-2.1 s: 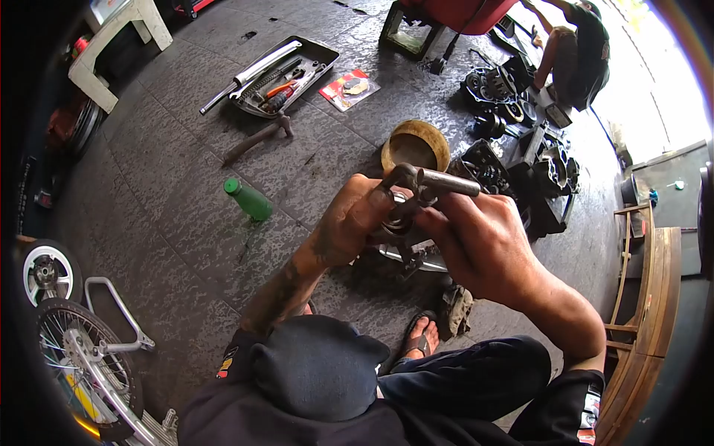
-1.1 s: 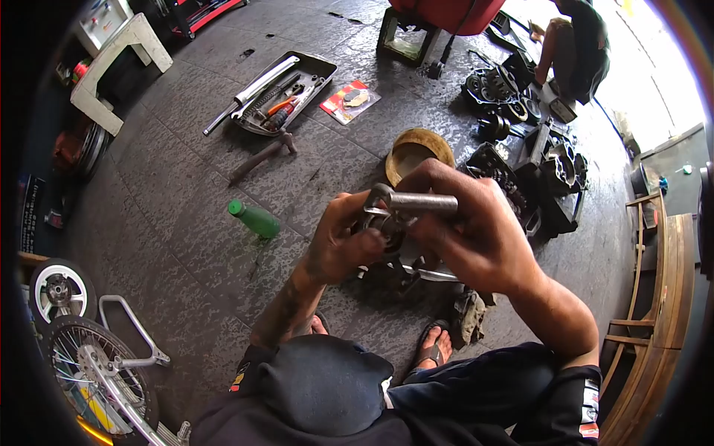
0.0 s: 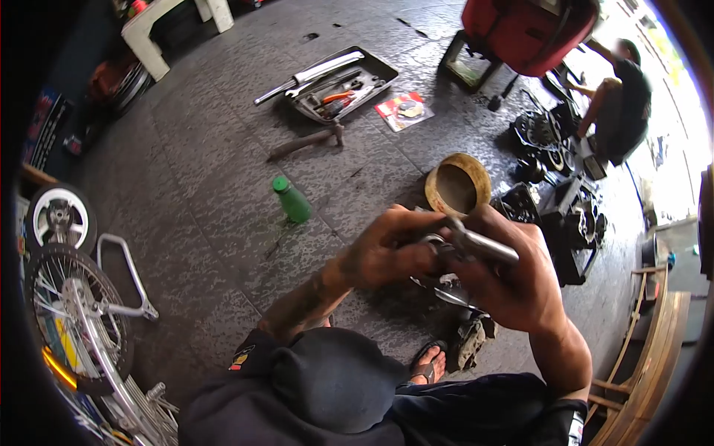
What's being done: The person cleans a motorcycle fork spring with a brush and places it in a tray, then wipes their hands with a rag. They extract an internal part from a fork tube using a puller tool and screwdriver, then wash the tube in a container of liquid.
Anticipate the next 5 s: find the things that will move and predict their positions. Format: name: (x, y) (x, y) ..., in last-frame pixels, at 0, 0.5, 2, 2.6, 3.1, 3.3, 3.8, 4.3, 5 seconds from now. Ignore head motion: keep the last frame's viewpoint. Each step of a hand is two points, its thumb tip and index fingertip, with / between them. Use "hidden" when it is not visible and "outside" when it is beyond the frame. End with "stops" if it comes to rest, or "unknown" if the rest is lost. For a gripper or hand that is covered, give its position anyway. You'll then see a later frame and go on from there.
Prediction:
motorcycle fork tube: (422, 259) (393, 232) (396, 233) (334, 227) (325, 186) (311, 177) (302, 175) (302, 173) (295, 172)
metal T-handle puller tool: (455, 237) (453, 215) (441, 216) (433, 235) (406, 181) (382, 155) (358, 151) (359, 152) (343, 146)
yellow-handled screwdriver: hidden (418, 234) (424, 246) (419, 141) (377, 115) (372, 107) (360, 89) (349, 73) (352, 86)
left hand: (431, 250)/(454, 230) (426, 256)/(443, 188) (426, 252)/(430, 181) (419, 261)/(410, 231) (376, 212)/(388, 187) (355, 192)/(366, 166) (335, 180)/(349, 163) (334, 185)/(348, 163) (322, 175)/(335, 156)
right hand: (454, 265)/(467, 250) (432, 220)/(442, 202) (430, 221)/(436, 207) (411, 155)/(415, 152) (343, 112)/(343, 110) (341, 111)/(338, 109) (333, 104)/(341, 102) (366, 67)/(368, 72) (362, 99)/(360, 92)

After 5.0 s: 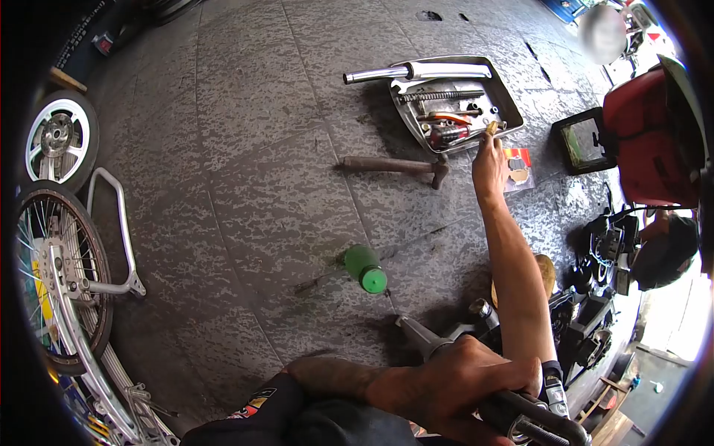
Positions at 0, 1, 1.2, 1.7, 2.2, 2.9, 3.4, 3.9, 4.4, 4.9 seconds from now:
motorcycle fork tube: (438, 350) outside outside (526, 434) (529, 445) outside (546, 432) (548, 425) (547, 420) (545, 433)
metal T-handle puller tool: (543, 425) (579, 412) (576, 422) (567, 443) outside (574, 437) outside (568, 443) outside outside
yellow-handled screwdriver: (491, 130) (527, 173) stops
left hand: outside/(517, 395) (568, 438)/(576, 402) (580, 438)/(588, 408) (598, 425)/(591, 404) (582, 431)/(568, 422) (577, 413)/(567, 405) (575, 426)/(567, 423) (574, 421)/(568, 421) (569, 419)/(563, 418) (572, 429)/(561, 426)

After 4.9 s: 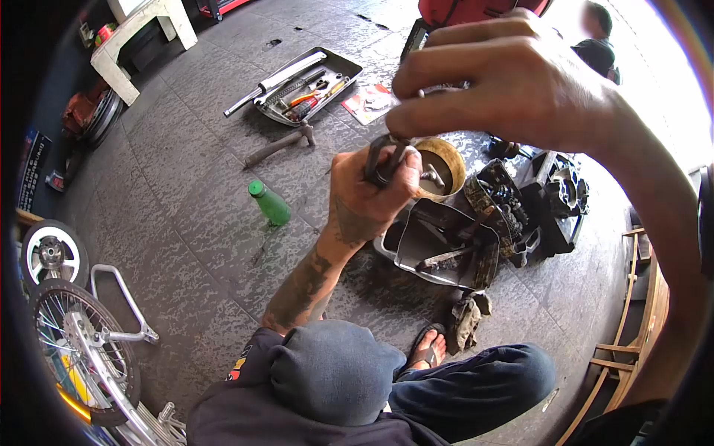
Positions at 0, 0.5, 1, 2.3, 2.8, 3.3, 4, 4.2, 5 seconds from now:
motorcycle fork tube: (380, 175) (382, 175) (378, 170) (372, 237) (370, 201) (347, 184) (353, 179) (350, 179) (339, 179)
metal T-handle puller tool: (389, 154) (392, 154) (386, 148) (351, 179) (371, 187) (355, 163) (365, 151) (359, 155) (345, 155)
left hand: (407, 153)/(410, 168) (413, 160)/(407, 169) (414, 157)/(409, 165) (384, 183)/(382, 185) (410, 193)/(403, 192) (387, 177)/(383, 176) (391, 173)/(385, 169) (388, 170)/(382, 167) (380, 172)/(371, 172)
right hand: (427, 108)/(405, 104) (411, 130)/(444, 98) (418, 133)/(427, 106) (387, 174)/(388, 144) (418, 164)/(393, 142) (416, 150)/(387, 136) (414, 147)/(411, 98) (424, 122)/(378, 98) (386, 131)/(386, 93)

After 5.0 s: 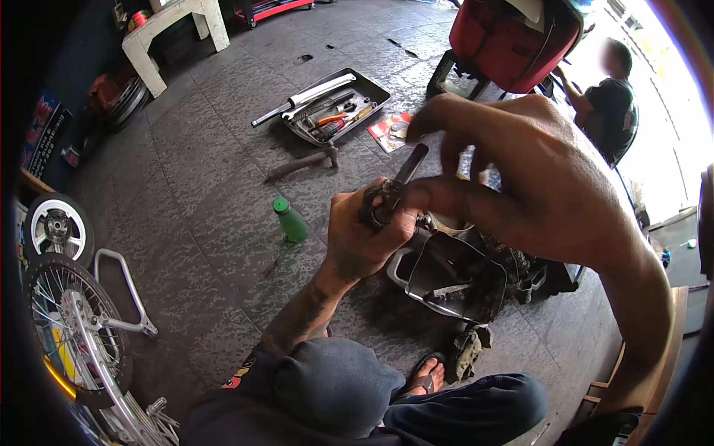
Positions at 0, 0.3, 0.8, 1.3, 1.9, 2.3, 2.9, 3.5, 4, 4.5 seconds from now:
motorcycle fork tube: (375, 214) (377, 215) (376, 213) (375, 222) (376, 220) (368, 223) (372, 245) (374, 285) (323, 293) (362, 249)
metal T-handle puller tool: (388, 196) (391, 198) (391, 195) (389, 207) (399, 201) (387, 202) (385, 216) (399, 332) (399, 370) (376, 232)
left hand: (414, 212)/(405, 211) (416, 212)/(408, 212) (415, 212)/(411, 203) (412, 223)/(402, 210) (412, 219)/(404, 209) (399, 208)/(398, 210) (396, 221)/(397, 216) (394, 350)/(396, 331) (401, 376)/(401, 363) (395, 247)/(391, 241)
right hand: (436, 186)/(439, 150) (437, 187)/(425, 153) (422, 185)/(411, 152) (450, 190)/(405, 176) (429, 193)/(404, 152) (429, 222)/(443, 217) (416, 247)/(428, 243) (398, 371)/(399, 354) (415, 393)/(389, 331) (428, 262)/(422, 281)

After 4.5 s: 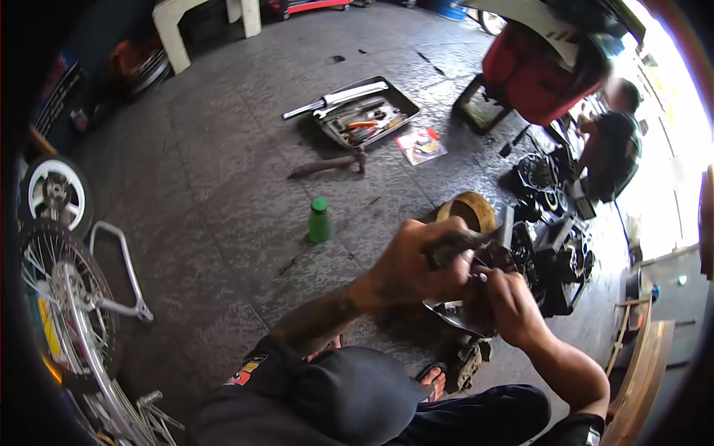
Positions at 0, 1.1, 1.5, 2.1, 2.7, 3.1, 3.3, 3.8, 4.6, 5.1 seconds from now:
motorcycle fork tube: (435, 259) (454, 255) (448, 272) (416, 209) (363, 140) (369, 146) (373, 150) (394, 160) (449, 284) (447, 288)
metal T-handle puller tool: (469, 245) (464, 216) (520, 163) (403, 165) (411, 105) (400, 109) (402, 114) stops
left hand: (466, 259)/(462, 253) (466, 273)/(464, 198) (462, 225)/(456, 241) (462, 250)/(431, 256) (371, 129)/(362, 179) (354, 131)/(350, 174) (352, 132)/(352, 174) (379, 138)/(365, 186) (497, 230)/(472, 258) (491, 233)/(461, 279)
right hand: (486, 274)/(472, 291) (480, 259)/(485, 251) (528, 211)/(518, 222) (420, 154)/(422, 166) (416, 100)/(419, 107) (404, 112)/(404, 113) (401, 119)/(401, 119) (397, 136)/(384, 142) (405, 279)/(414, 265) (395, 279)/(397, 261)

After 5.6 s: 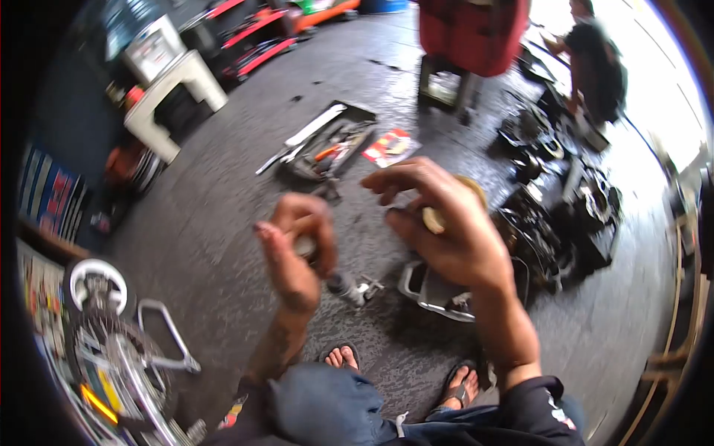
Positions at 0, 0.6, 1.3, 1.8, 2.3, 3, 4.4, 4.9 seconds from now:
motorcycle fork tube: (332, 279) (294, 274) (332, 266) (324, 256) (304, 244) (339, 262) (552, 298) (577, 274)
small metal fork cap plug: (305, 245) (302, 249) (344, 175) (333, 174) (311, 160) hidden hidden hidden
left hand: (251, 228)/(316, 216) (209, 240)/(308, 173) (355, 278)/(341, 232) (349, 252)/(338, 242) (321, 236)/(317, 227) (334, 234)/(327, 229) (561, 278)/(563, 267) (428, 199)/(422, 200)
right hand: (390, 224)/(377, 184) (321, 256)/(304, 229) (342, 181)/(348, 168) (334, 177)/(334, 168) (316, 166)/(311, 163) (395, 265)/(383, 258) (522, 326)/(535, 310) (548, 304)/(555, 299)

